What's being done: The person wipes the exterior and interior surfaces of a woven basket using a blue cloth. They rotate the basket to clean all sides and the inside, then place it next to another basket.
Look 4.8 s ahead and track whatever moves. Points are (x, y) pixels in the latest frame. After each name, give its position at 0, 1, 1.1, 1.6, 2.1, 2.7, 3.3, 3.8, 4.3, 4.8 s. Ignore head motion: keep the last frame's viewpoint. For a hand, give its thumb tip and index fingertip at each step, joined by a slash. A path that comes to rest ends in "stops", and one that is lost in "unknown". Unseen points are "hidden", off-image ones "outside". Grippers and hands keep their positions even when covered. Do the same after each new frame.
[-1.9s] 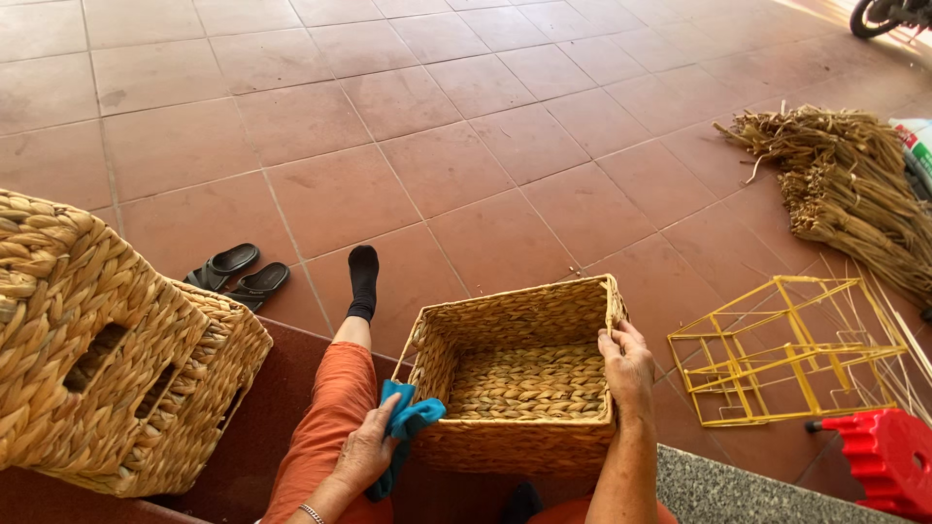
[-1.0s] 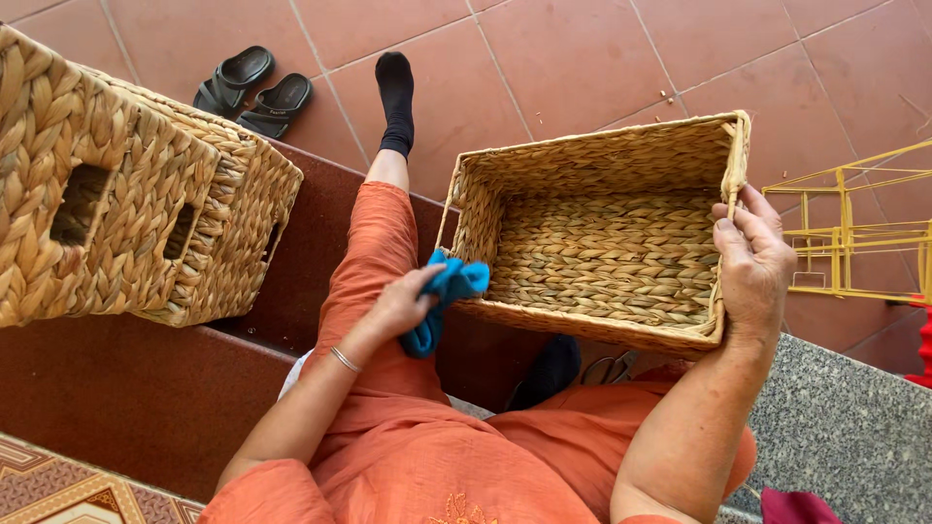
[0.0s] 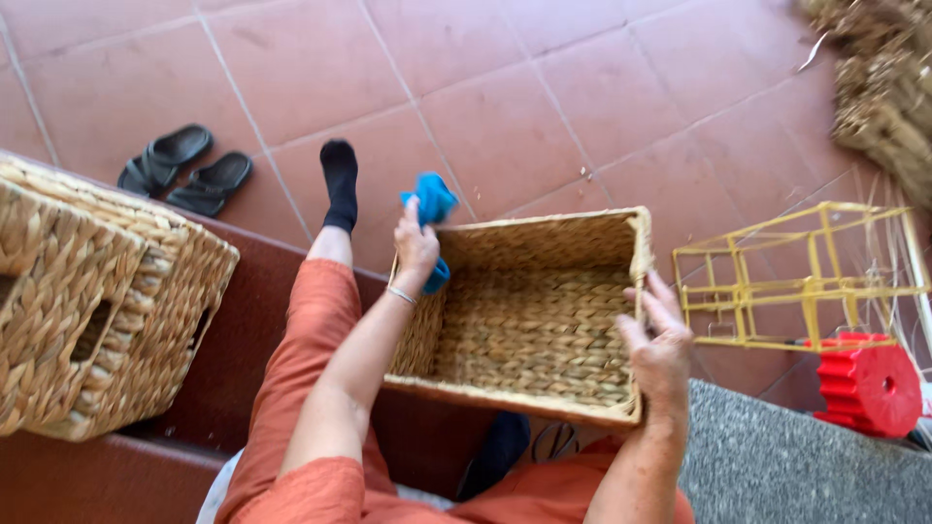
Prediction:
rectangular woven basket: (521, 314) (497, 301) (496, 301) (506, 303) (494, 302) (494, 307) (493, 302) (497, 301) (494, 299) (505, 298)
blue cloth: (433, 215) (407, 220) (443, 207) (546, 191) (416, 221) (515, 204) (475, 211) (521, 204) (443, 222) (529, 203)
left hand: (432, 221)/(415, 190) (406, 216)/(396, 190) (441, 207)/(442, 177) (525, 206)/(539, 169) (413, 218)/(411, 194) (504, 215)/(503, 177) (471, 215)/(469, 172) (496, 215)/(510, 173) (441, 221)/(437, 181) (507, 214)/(518, 169)
right hand: (622, 320)/(628, 290) (583, 289)/(588, 262) (584, 287)/(588, 260) (587, 287)/(592, 258) (579, 290)/(581, 256) (581, 291)/(581, 263) (574, 291)/(574, 260) (579, 287)/(581, 258) (582, 288)/(585, 255) (588, 282)/(591, 255)

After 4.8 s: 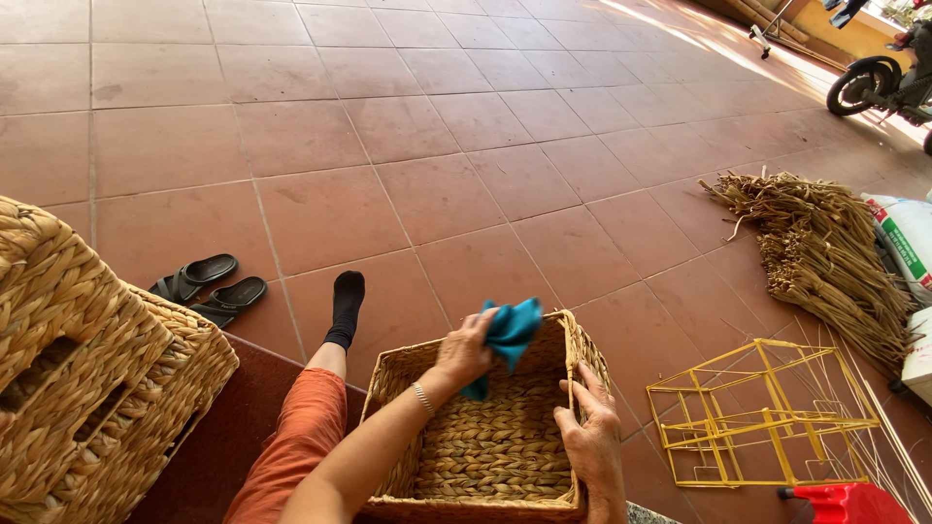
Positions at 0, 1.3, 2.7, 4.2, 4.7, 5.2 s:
rectangular woven basket: (484, 425) (493, 423) (510, 419) (550, 331) (421, 227) (14, 137)
blue cloth: (507, 335) (392, 389) (574, 514) (348, 450) (123, 392) outside
left hand: (487, 344)/(497, 304) (379, 399)/(389, 368) outside (324, 376)/(348, 360) outside/(88, 270) outside
right hand: (563, 409)/(564, 383) (581, 420)/(584, 401) (608, 410)/(607, 393) unknown

